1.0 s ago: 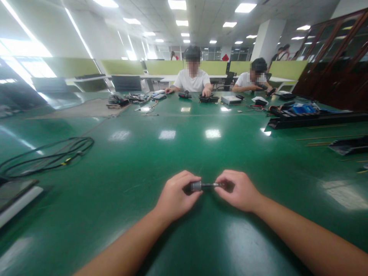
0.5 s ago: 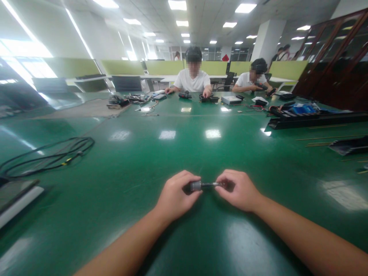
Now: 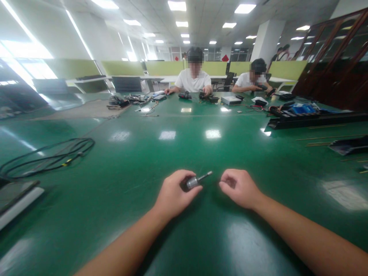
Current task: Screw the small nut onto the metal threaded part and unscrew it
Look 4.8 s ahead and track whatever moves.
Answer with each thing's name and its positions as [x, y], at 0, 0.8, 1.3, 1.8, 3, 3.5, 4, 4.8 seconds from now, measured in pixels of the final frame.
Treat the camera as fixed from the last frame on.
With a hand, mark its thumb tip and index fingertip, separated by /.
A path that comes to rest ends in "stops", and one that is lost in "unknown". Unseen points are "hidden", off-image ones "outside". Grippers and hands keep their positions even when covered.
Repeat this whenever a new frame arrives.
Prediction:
metal threaded part with gray cylindrical body: [195, 181] [137, 179] [97, 207] outside hidden hidden hidden [203, 188]
left hand: [199, 187]/[196, 178] [150, 186]/[144, 178] unknown
right hand: [221, 184]/[224, 188] [223, 182]/[233, 190] [220, 184]/[229, 193] [216, 182]/[224, 191] [211, 191]/[213, 192] [211, 192]/[214, 192] [211, 193]/[214, 192] [215, 195]/[215, 192]

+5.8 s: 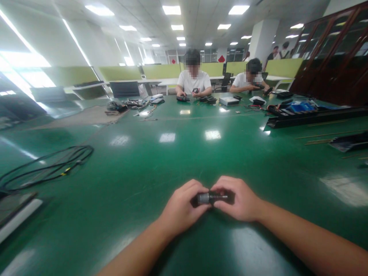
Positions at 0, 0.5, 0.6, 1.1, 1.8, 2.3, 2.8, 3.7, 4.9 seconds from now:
metal threaded part with gray cylindrical body: [208, 198] [208, 198] [208, 198] [209, 199] [209, 199] [208, 198] [207, 198] [204, 194] [200, 190]
small dark nut: [212, 198] [212, 198] [212, 198] [213, 198] [213, 198] [213, 198] [214, 197] [215, 193] [217, 189]
left hand: [208, 204]/[210, 196] [209, 205]/[209, 195] [209, 205]/[210, 195] [209, 206]/[211, 196] [209, 205]/[211, 196] [208, 203]/[210, 195] [207, 203]/[209, 194] [204, 199]/[206, 190] [201, 196]/[202, 187]
right hand: [216, 204]/[212, 196] [218, 204]/[212, 199] [218, 202]/[212, 199] [216, 203]/[212, 200] [216, 203]/[213, 201] [217, 203]/[213, 201] [217, 203]/[214, 200] [217, 197]/[216, 196] [219, 192]/[219, 192]

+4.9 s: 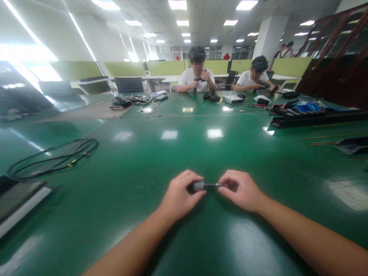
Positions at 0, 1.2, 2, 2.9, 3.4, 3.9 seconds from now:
metal threaded part with gray cylindrical body: [202, 186] [202, 185] [191, 167] hidden hidden hidden
left hand: [203, 191]/[204, 183] [203, 190]/[204, 182] [195, 172]/[193, 164] unknown
right hand: [221, 189]/[221, 189] [222, 188]/[222, 188] [231, 179]/[239, 190] [222, 177]/[228, 190] [222, 178]/[228, 191] [219, 180]/[223, 190]

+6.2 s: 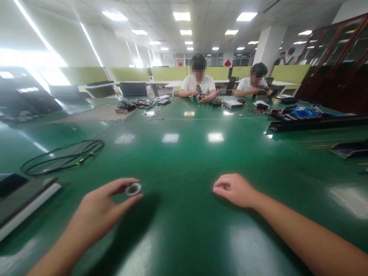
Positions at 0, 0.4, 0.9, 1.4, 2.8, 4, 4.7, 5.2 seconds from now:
metal threaded part with gray cylindrical body: [133, 189] [202, 185] [206, 189] [207, 191] [209, 192] [207, 191] [205, 189] [204, 189]
left hand: [154, 191]/[150, 182] [207, 191]/[209, 182] [206, 195]/[207, 186] [207, 198]/[207, 189] [209, 198]/[210, 189] [207, 197]/[209, 188] [206, 195]/[207, 186] [205, 194]/[206, 186]
right hand: [215, 190]/[214, 192] [215, 191]/[214, 189] [218, 194]/[213, 186] [216, 198]/[212, 189] [215, 196]/[211, 194] [215, 196]/[214, 193] [216, 193]/[216, 191] [217, 191]/[216, 190]

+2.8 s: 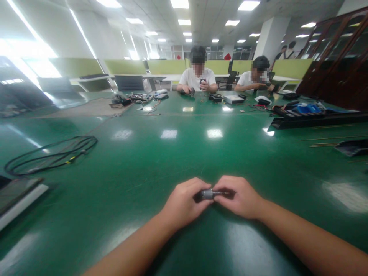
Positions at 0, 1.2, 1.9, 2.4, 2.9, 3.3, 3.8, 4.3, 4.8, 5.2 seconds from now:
metal threaded part with gray cylindrical body: [211, 194] [209, 193] [207, 191] [206, 190] [205, 189] [203, 187] [202, 186] [202, 185] [193, 173] [163, 166]
small dark nut: [214, 193] [215, 193] [217, 190] [217, 189] [218, 188] [219, 187] [219, 186] [221, 186] [221, 186] [221, 183]
left hand: [211, 200]/[213, 191] [209, 199]/[211, 190] [207, 197]/[208, 187] [207, 197]/[208, 187] [205, 195]/[206, 185] [203, 193]/[205, 184] [202, 192]/[204, 182] [201, 190]/[204, 182] [196, 179]/[193, 169] [171, 170]/[168, 165]
right hand: [217, 198]/[213, 196] [217, 198]/[217, 195] [218, 194]/[218, 193] [219, 193]/[218, 192] [220, 191]/[220, 191] [221, 191]/[220, 190] [221, 190]/[221, 190] [221, 190]/[221, 189] [221, 190]/[221, 189] [221, 188]/[221, 186]

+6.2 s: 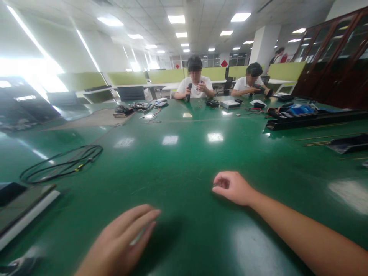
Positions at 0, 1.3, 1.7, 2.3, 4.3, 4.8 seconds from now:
metal threaded part with gray cylindrical body: [21, 266] hidden hidden [128, 194] [206, 181] [206, 182]
right hand: [215, 190]/[215, 187] [211, 200]/[212, 196] stops

